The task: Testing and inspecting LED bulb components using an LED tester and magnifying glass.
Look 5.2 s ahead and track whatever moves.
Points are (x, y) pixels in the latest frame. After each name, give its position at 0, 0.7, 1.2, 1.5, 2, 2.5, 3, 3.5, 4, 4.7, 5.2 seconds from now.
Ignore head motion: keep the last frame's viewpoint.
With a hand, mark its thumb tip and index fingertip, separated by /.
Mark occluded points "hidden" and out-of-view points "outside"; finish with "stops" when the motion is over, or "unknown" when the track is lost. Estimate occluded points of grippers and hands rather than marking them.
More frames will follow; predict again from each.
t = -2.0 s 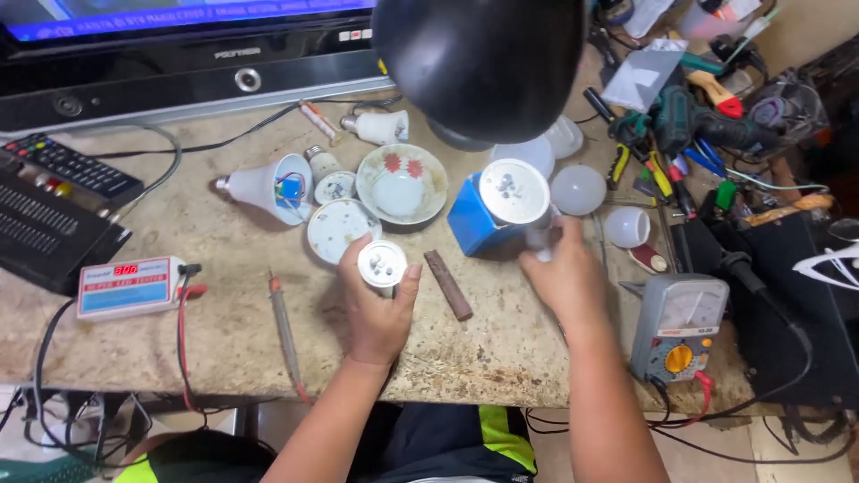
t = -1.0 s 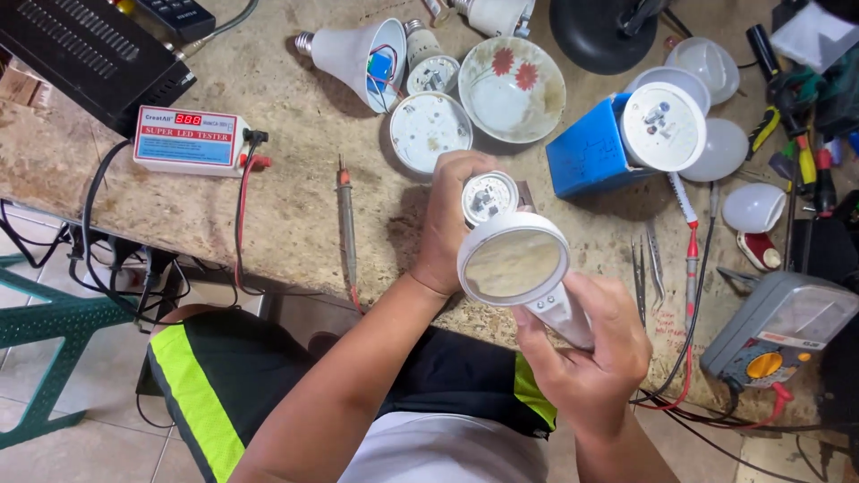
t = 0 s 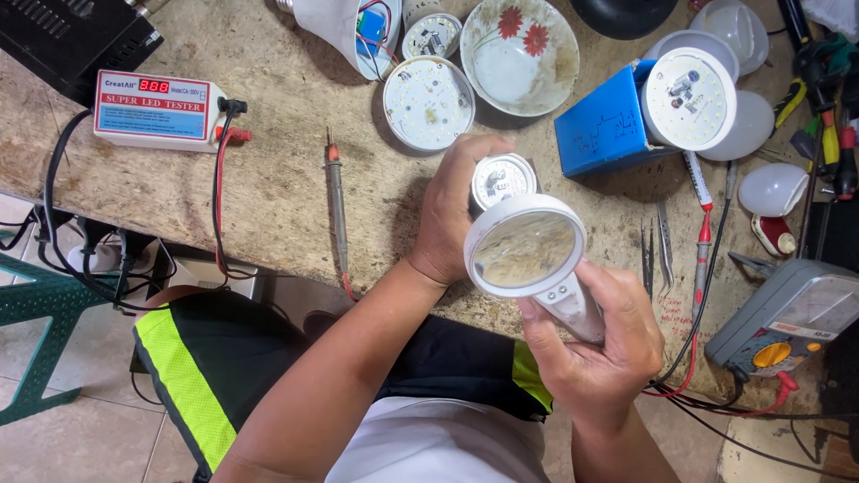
small white LED bulb without dome: (502, 182) (503, 181) (510, 181) (513, 185) (509, 186) (508, 184) (509, 187) (505, 183) (506, 181) (504, 179) (521, 191)
white magnifying glass: (536, 262) (535, 265) (545, 267) (544, 268) (544, 269) (547, 269) (551, 264) (539, 255) (538, 252) (536, 249) (688, 229)
left hand: (532, 205)/(507, 148) (536, 205)/(509, 144) (549, 211)/(523, 143) (547, 212)/(520, 146) (542, 209)/(514, 150) (545, 219)/(512, 148) (543, 213)/(519, 154) (545, 217)/(512, 163) (547, 210)/(517, 163) (537, 203)/(514, 161) (556, 207)/(543, 150)
right hand: (525, 299)/(573, 266) (528, 305)/(574, 272) (534, 308)/(584, 278) (534, 308)/(584, 278) (536, 305)/(584, 277) (539, 308)/(588, 277) (539, 303)/(592, 272) (531, 292)/(579, 261) (530, 290)/(580, 258) (529, 289)/(577, 255) (635, 267)/(616, 231)

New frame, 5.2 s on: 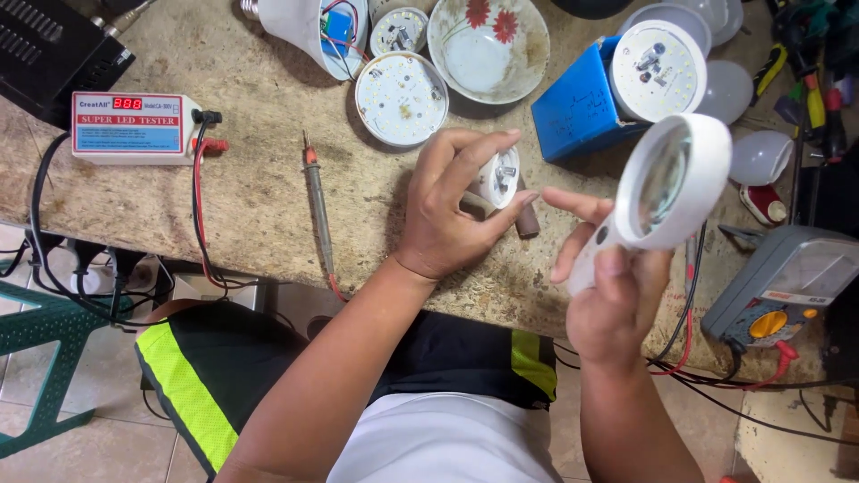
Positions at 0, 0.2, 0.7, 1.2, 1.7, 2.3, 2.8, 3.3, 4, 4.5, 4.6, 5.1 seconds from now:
small white LED bulb without dome: (494, 178) (499, 181) (498, 187) (499, 186) (495, 184) (437, 162) (417, 162) (414, 155) (424, 148) (437, 143) (451, 145) (446, 146)
white magnifying glass: (655, 201) (617, 196) (617, 196) (605, 206) (626, 189) (569, 196) (556, 202) (558, 202) (532, 111) (503, 133) (487, 156) (477, 190)
left hand: (531, 192)/(510, 135) (529, 186)/(517, 138) (528, 192)/(530, 148) (526, 202)/(527, 150) (538, 213)/(494, 144) (399, 138)/(446, 135) (359, 130)/(450, 123) (363, 124)/(440, 102) (375, 122)/(441, 101) (485, 172)/(433, 95) (481, 176)/(430, 106) (506, 182)/(446, 121)
right hand: (605, 243)/(588, 210) (582, 239)/(603, 163) (586, 243)/(587, 175) (572, 252)/(554, 213) (562, 207)/(589, 180) (518, 222)/(538, 202) (510, 239)/(526, 218) (520, 234)/(536, 216) (507, 151)/(537, 126) (508, 166)/(525, 132) (501, 180)/(513, 146) (488, 207)/(506, 171)

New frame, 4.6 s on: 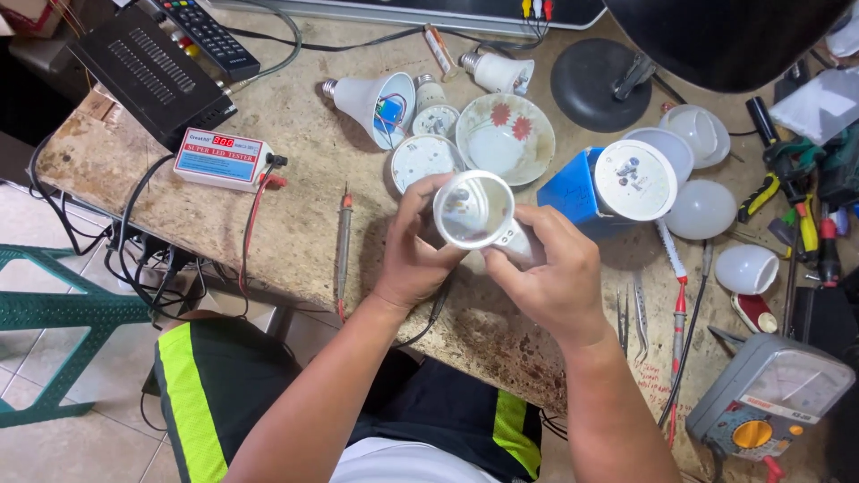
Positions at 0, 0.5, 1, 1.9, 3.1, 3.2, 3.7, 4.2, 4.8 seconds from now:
small white LED bulb without dome: (459, 207) (453, 206) (444, 202) (449, 198) (451, 198) (451, 199) (431, 210) (453, 212) (453, 210)
white magnifying glass: (485, 219) (472, 244) (478, 249) (482, 246) (485, 245) (484, 245) (537, 274) (567, 266) (542, 260)
left hand: (480, 235)/(446, 175) (497, 242)/(456, 187) (475, 230)/(437, 184) (484, 230)/(442, 178) (487, 229)/(448, 174) (487, 232)/(448, 177) (471, 234)/(431, 182) (479, 231)/(452, 183) (476, 230)/(453, 186)
right hand: (494, 240)/(505, 214) (479, 259)/(496, 232) (488, 260)/(502, 235) (491, 256)/(505, 235) (487, 253)/(506, 230) (486, 253)/(507, 230) (546, 309)/(575, 265) (563, 296)/(590, 286) (646, 438)/(644, 439)

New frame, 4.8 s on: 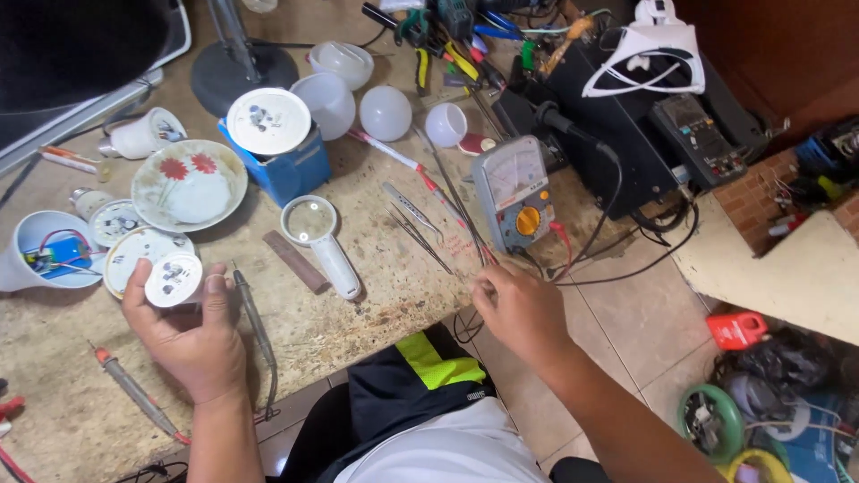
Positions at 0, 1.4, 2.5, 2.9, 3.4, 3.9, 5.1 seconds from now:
small white LED bulb without dome: (174, 282) (176, 288) (185, 275) (181, 271) (200, 282) (212, 296) (304, 295)
red-tipped grey multimeter probe: (443, 201) (437, 207) (439, 205) (430, 182) (317, 292) (307, 293) (361, 323)
black-tipped grey multimeter probe: (440, 168) (431, 170) (410, 205) (419, 195) (299, 337) (283, 352) hidden
left hand: (218, 275)/(147, 266) (225, 281)/(146, 269) (236, 283)/(205, 276) (228, 280)/(194, 269) (243, 285)/(223, 273) (263, 290)/(230, 279) (315, 289)/(276, 280)
right hand: (479, 286)/(479, 288) (461, 234)/(457, 217) (423, 226)/(444, 217) (413, 212)/(430, 206) (291, 316)/(287, 308) (283, 318)/(289, 311) (330, 324)/(326, 311)

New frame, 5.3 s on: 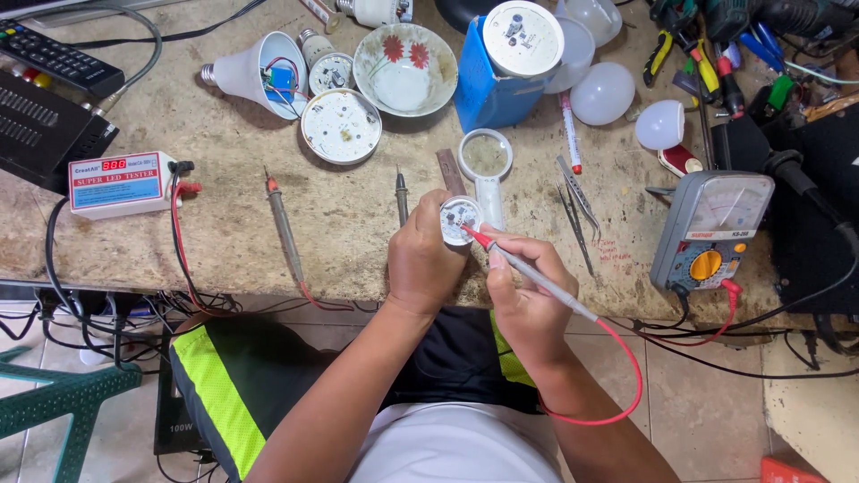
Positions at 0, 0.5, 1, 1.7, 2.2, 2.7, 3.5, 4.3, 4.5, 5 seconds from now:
small white LED bulb without dome: (459, 221) (457, 221) (460, 221) (462, 220) (459, 220) (460, 221) (413, 182) (423, 193) (423, 194) (465, 214)
red-tipped grey multimeter probe: (530, 274) (522, 274) (520, 284) (514, 282) (510, 286) (514, 287) (494, 282) (488, 276) (488, 274) (557, 287)
black-tipped grey multimeter probe: hidden hidden hidden hidden hidden hidden (450, 270) (448, 264) (446, 264) (437, 231)
left hand: (469, 221)/(448, 199) (466, 221)/(446, 201) (467, 224)/(448, 201) (468, 220)/(448, 201) (473, 223)/(448, 200) (473, 226)/(449, 203) (427, 191)/(449, 182) (451, 207)/(441, 185) (457, 206)/(449, 182) (464, 219)/(460, 190)
right hand: (494, 255)/(496, 245) (486, 251)/(490, 245) (488, 257)/(490, 250) (488, 255)/(490, 249) (481, 258)/(485, 248) (484, 259)/(487, 247) (452, 274)/(464, 264) (455, 264)/(463, 260) (455, 265)/(462, 259) (541, 266)/(523, 235)

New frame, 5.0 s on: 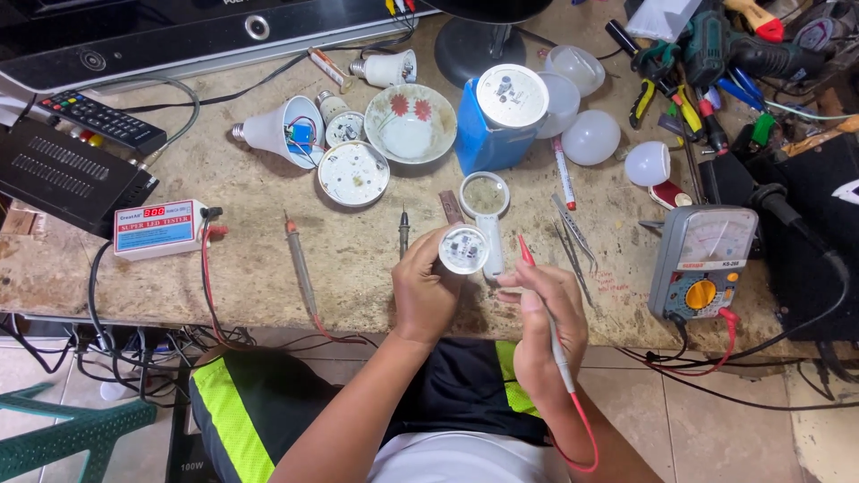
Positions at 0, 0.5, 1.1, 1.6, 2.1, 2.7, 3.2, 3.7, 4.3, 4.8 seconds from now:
small white LED bulb without dome: (463, 250) (469, 250) (471, 252) (469, 252) (473, 251) (471, 252) (472, 252) (472, 253) (472, 253) (439, 236)
red-tipped grey multimeter probe: (548, 315) (522, 323) (521, 319) (527, 318) (524, 319) (523, 317) (525, 317) (525, 318) (525, 315) (544, 316)
black-tipped grey multimeter probe: (438, 266) (442, 264) (444, 265) (445, 267) (446, 265) (445, 265) (445, 266) (445, 265) (444, 265) (444, 317)
right hand: (532, 296)/(515, 268) (491, 293)/(498, 278) (491, 291)/(493, 276) (493, 287)/(497, 276) (494, 288)/(495, 272) (494, 288)/(497, 271) (496, 289)/(498, 274) (493, 289)/(494, 274) (495, 288)/(496, 272) (513, 296)/(511, 276)

